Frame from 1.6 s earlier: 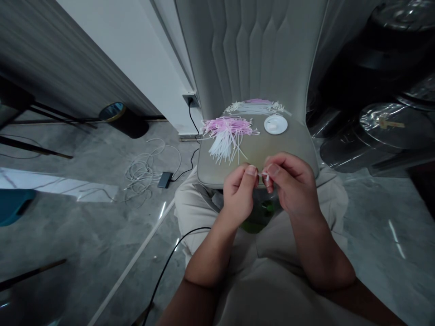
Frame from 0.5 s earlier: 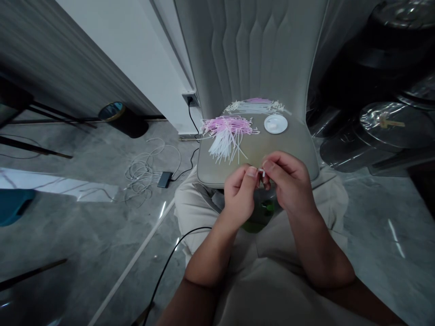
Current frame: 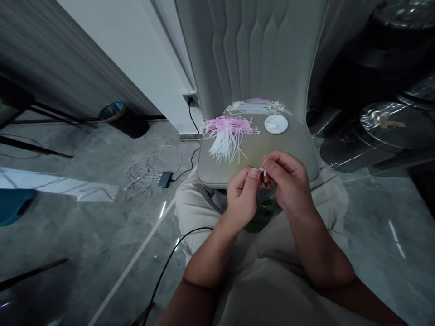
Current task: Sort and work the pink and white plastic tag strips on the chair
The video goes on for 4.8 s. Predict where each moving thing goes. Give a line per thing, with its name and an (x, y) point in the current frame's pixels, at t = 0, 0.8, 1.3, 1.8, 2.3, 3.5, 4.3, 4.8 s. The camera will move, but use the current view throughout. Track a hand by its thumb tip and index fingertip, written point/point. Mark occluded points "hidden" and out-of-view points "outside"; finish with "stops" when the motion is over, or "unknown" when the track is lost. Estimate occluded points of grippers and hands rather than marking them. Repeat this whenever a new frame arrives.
pale pink plastic tag strip: (260, 171) (259, 172) (260, 173) (259, 172) (262, 168) (257, 170) (249, 168) (253, 173)
left hand: (255, 169)/(259, 190) (252, 169)/(256, 191) (255, 168)/(256, 189) (252, 167)/(255, 186) (258, 168)/(260, 189) (250, 168)/(255, 187) (242, 166)/(247, 187) (246, 168)/(248, 189)
right hand: (264, 161)/(264, 170) (260, 161)/(261, 169) (263, 163)/(263, 171) (265, 163)/(264, 173) (263, 156)/(263, 166) (266, 162)/(266, 171) (261, 161)/(260, 169) (255, 169)/(255, 175)

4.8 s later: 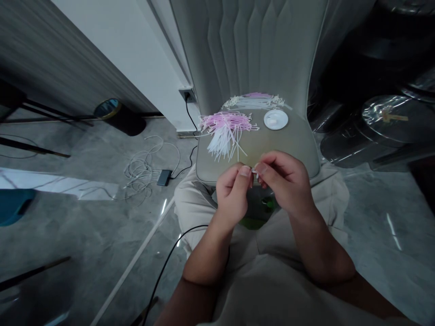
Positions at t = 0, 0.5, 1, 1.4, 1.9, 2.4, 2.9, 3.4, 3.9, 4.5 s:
pale pink plastic tag strip: (252, 171) (242, 185) (237, 195) (235, 193) (253, 165) (255, 167) (257, 170) (252, 159) (246, 167) (257, 163)
small white plastic end clip: (256, 172) (259, 169) (260, 169) (264, 166) (264, 162) (262, 153) (262, 154) (269, 153) (266, 155) (263, 159)
left hand: (245, 167)/(247, 188) (262, 174)/(259, 163) (262, 179)/(261, 163) (258, 177)/(259, 161) (261, 169)/(259, 154) unknown
right hand: (254, 168)/(255, 173) (259, 161)/(259, 170) (260, 160)/(257, 170) (265, 158)/(262, 168) (267, 157)/(264, 165) (263, 153)/(262, 160) (264, 150)/(264, 160) (270, 148)/(269, 158) (260, 156)/(259, 169) (265, 150)/(267, 171)

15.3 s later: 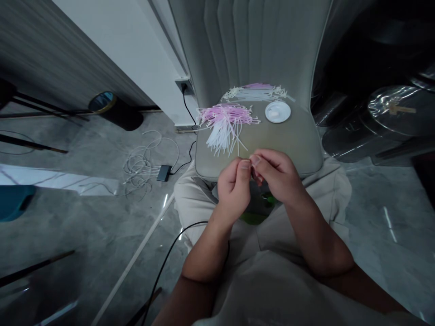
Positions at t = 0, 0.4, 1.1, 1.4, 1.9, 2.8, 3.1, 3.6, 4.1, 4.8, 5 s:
right hand: (250, 157)/(258, 176) (251, 156)/(259, 176) (250, 154)/(257, 175) (250, 154)/(257, 174) (250, 153)/(256, 173) (250, 154)/(256, 172) (250, 154)/(256, 172) (250, 153)/(256, 172) (248, 150)/(256, 167) (253, 157)/(258, 176) (255, 159)/(260, 181)

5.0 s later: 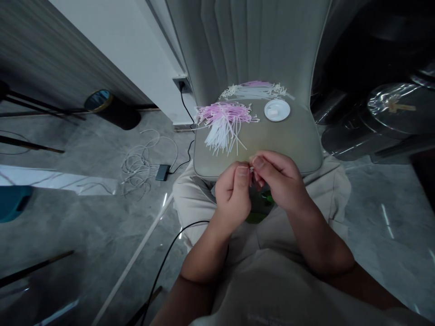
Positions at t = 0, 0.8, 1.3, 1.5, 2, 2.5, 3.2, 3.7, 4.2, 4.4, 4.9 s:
pale pink plastic tag strip: (251, 170) (255, 181) (252, 180) (252, 179) hidden hidden hidden hidden (255, 168) (256, 171) (241, 176)
left hand: (243, 167)/(254, 186) (244, 176)/(253, 199) (244, 175)/(250, 198) (244, 173)/(250, 197) (247, 173)/(252, 194) (248, 167)/(250, 186) (242, 167)/(238, 180) (251, 171)/(248, 176) (255, 170)/(256, 168) (255, 174)/(256, 171) (257, 176)/(257, 171)
right hand: (254, 158)/(259, 181) (258, 169)/(263, 194) (253, 172)/(261, 195) (252, 171)/(261, 194) (251, 170)/(263, 192) (254, 161)/(261, 184) (247, 164)/(258, 186) (253, 157)/(258, 181) (258, 157)/(267, 182) (258, 160)/(268, 184) (263, 160)/(267, 187)

